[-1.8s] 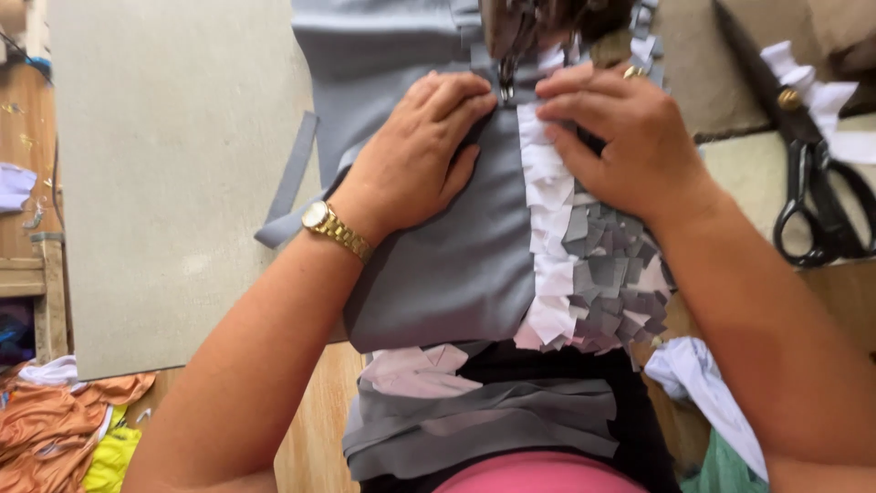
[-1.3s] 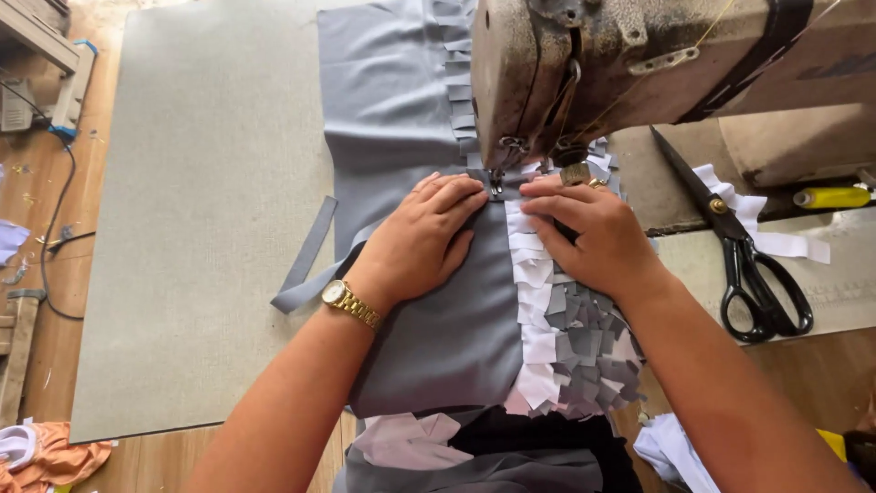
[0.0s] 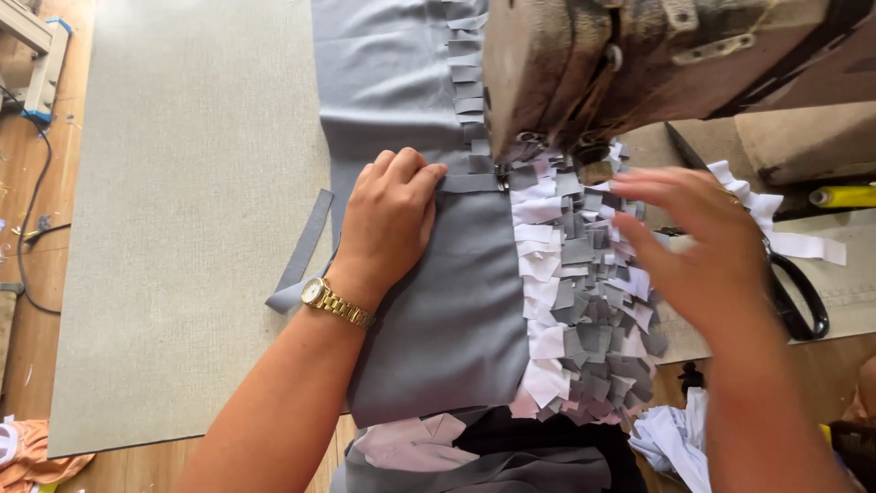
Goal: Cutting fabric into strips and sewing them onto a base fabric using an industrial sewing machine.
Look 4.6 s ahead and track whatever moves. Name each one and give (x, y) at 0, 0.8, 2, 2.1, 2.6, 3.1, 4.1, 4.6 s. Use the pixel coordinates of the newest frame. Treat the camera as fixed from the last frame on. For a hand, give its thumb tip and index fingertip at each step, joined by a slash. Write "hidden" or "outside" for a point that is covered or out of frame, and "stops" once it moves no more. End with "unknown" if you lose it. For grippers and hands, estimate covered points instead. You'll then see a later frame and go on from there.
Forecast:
black tailor's scissors: (701, 164) (737, 259) (545, 304) (584, 319) (716, 243) stops
long gray fabric strip: (294, 271) (297, 251) (417, 212) (418, 207) (415, 209) (314, 283) (309, 288) (309, 288)
left hand: (429, 187)/(441, 170) (397, 189)/(427, 191) (390, 182)/(409, 194) (388, 179)/(409, 184) (384, 202)/(409, 185) (392, 308)/(425, 263) (396, 309)/(421, 269) (395, 306)/(417, 266)
right hand: (620, 222)/(624, 198) (772, 338)/(760, 312) (596, 346)/(585, 372) (631, 374)/(626, 385) (701, 317)/(744, 300) (499, 391)/(478, 353) (607, 398)/(553, 401) outside

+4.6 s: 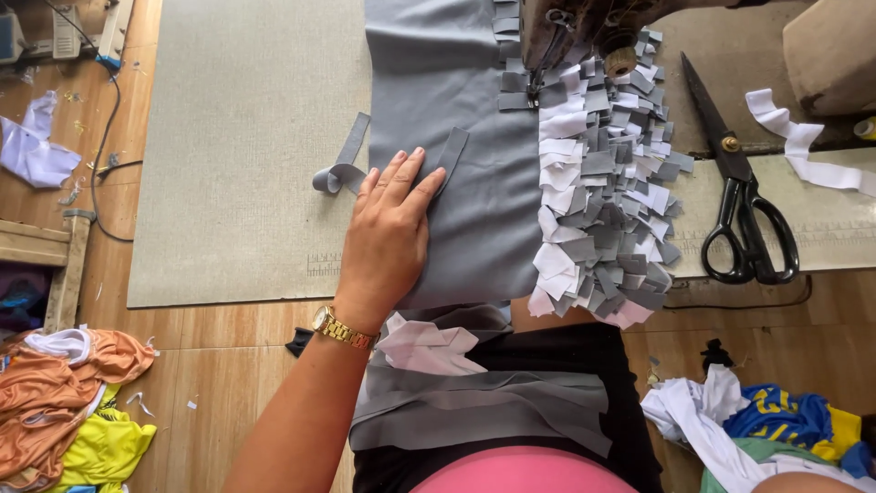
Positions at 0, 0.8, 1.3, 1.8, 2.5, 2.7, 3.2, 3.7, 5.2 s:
long gray fabric strip: (342, 175) (454, 229) (504, 173) (505, 133) (384, 143) (383, 144) (385, 140) (384, 132) (385, 128)
left hand: (419, 210)/(441, 174) (465, 223)/(484, 207) (459, 142)/(488, 151) (460, 117)/(471, 127) (511, 141)/(528, 120) (509, 144)/(528, 119) (506, 143)/(529, 119) (506, 142)/(530, 120) (495, 136)/(527, 110)
right hand: (744, 484)/(733, 441) (501, 282)/(505, 251) (565, 164)/(536, 158) (589, 106)/(573, 109) (575, 109)/(566, 108) (582, 108)/(565, 111) (585, 143)/(567, 114) (555, 170)/(547, 132) (562, 142)/(553, 117)

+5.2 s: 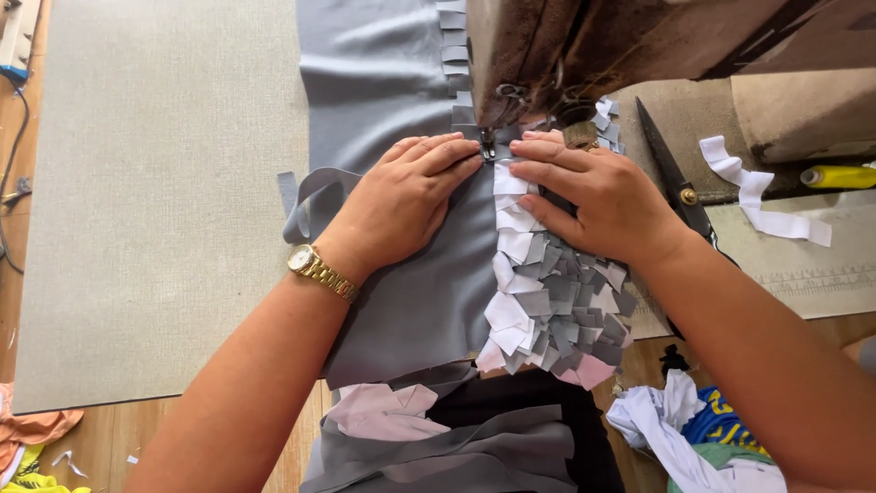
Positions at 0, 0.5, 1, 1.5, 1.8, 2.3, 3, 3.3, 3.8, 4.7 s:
black tailor's scissors: (695, 218) (695, 218) (696, 218) (603, 339) (532, 278) (564, 291) (699, 216) stops
long gray fabric strip: (328, 179) (318, 178) (315, 181) (411, 144) (410, 146) (373, 147) (317, 230) (324, 241) (313, 240) (436, 299)
left hand: (451, 187)/(484, 159) (408, 170)/(432, 154) (432, 177)/(410, 119) (378, 136)/(388, 140) (377, 141)/(391, 146) (350, 131)/(362, 120) (384, 262)/(408, 256) (404, 272)/(417, 266) (395, 278)/(404, 267) (424, 304)/(465, 275)
right hand: (522, 196)/(512, 169) (522, 362)/(518, 324) (691, 306)/(717, 272) (735, 388)/(615, 372) (613, 317)/(559, 341) (599, 357)/(598, 356) (692, 287)/(722, 265) (495, 277)/(513, 218) (516, 310)/(529, 225) (523, 296)/(503, 279)

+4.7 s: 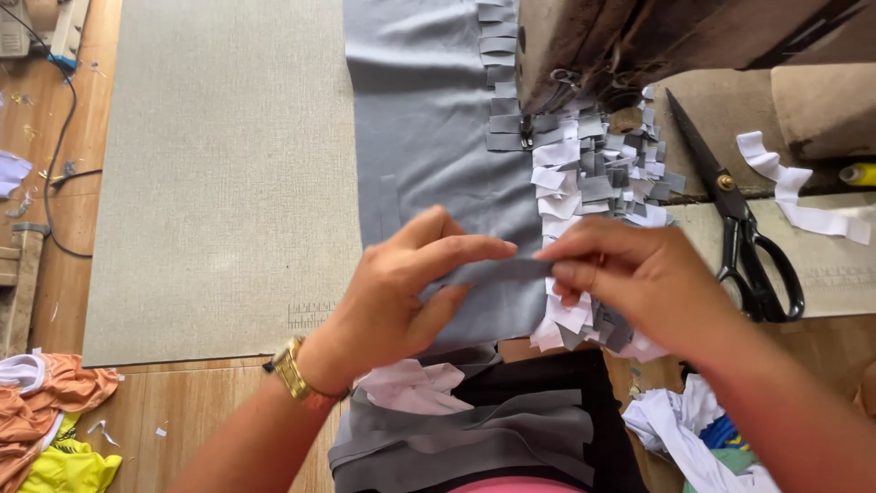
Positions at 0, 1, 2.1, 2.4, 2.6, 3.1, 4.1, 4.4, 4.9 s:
black tailor's scissors: (732, 205) (732, 205) (732, 205) (732, 205) (732, 205) (732, 205) (751, 210) (755, 212) (651, 328)
long gray fabric strip: (472, 274) (403, 169) (397, 171) (396, 166) (391, 161) (394, 155) (465, 142) (458, 144) (450, 136)
left hand: (463, 276)/(505, 248) (509, 184)/(522, 165) (508, 189)/(526, 160) (505, 188)/(525, 160) (500, 183)/(522, 156) (495, 181)/(520, 156) (445, 149)/(437, 142) (439, 150)/(426, 144) (432, 126)/(430, 114)
right hand: (554, 276)/(535, 259) (563, 151)/(558, 149) (556, 199)/(544, 167) (556, 201)/(546, 167) (556, 200)/(544, 165) (555, 196)/(541, 162) (630, 227)/(626, 187) (759, 309)/(781, 271) (742, 434)/(689, 409)

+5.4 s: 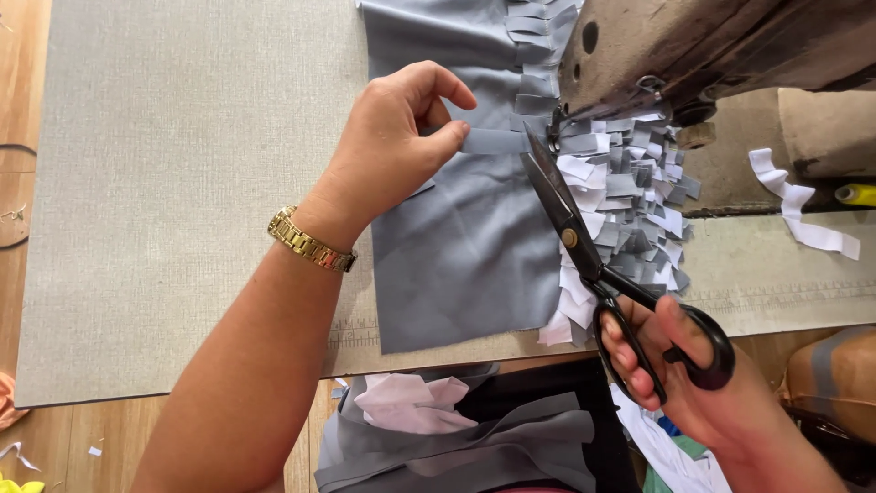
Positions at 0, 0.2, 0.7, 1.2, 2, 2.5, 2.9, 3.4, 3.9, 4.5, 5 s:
black tailor's scissors: (586, 263) (580, 267) (750, 256) (748, 217) stops
long gray fabric strip: (475, 140) (466, 147) (467, 111) (438, 174) (426, 164) (424, 161) (544, 322) (547, 184) (450, 164) (436, 166) (439, 165)
left hand: (459, 130)/(466, 117) (447, 133)/(465, 120) (428, 123)/(456, 119) (487, 268)/(449, 191) (491, 274)/(452, 194) (489, 274)/(455, 195) (528, 322)/(574, 308) (515, 188)/(542, 186) (527, 178)/(548, 168) (528, 207)/(563, 168) (533, 201)/(558, 164)
right hand: (665, 297)/(615, 335) (634, 308)/(613, 340) (727, 303)/(753, 297) (632, 289)/(654, 227) (562, 278)/(569, 204) (589, 266)/(614, 176) (641, 312)/(557, 263) (607, 194)/(599, 178) (571, 160)/(575, 166) (590, 170)/(599, 184) (590, 191)/(587, 183)

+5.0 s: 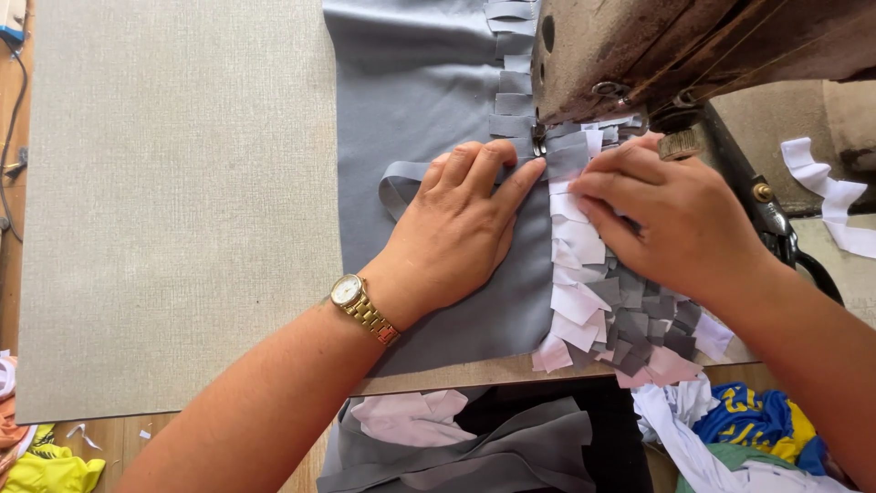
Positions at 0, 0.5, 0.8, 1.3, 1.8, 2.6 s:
left hand: (515, 206)/(540, 165) (507, 211)/(547, 182) (510, 212)/(542, 169) (510, 212)/(540, 160) (514, 207)/(545, 167) (521, 210)/(539, 161)
right hand: (579, 194)/(575, 185) (606, 168)/(597, 158) (613, 161)/(607, 150) (586, 158)/(609, 172) (600, 149)/(627, 170) (567, 210)/(557, 159)

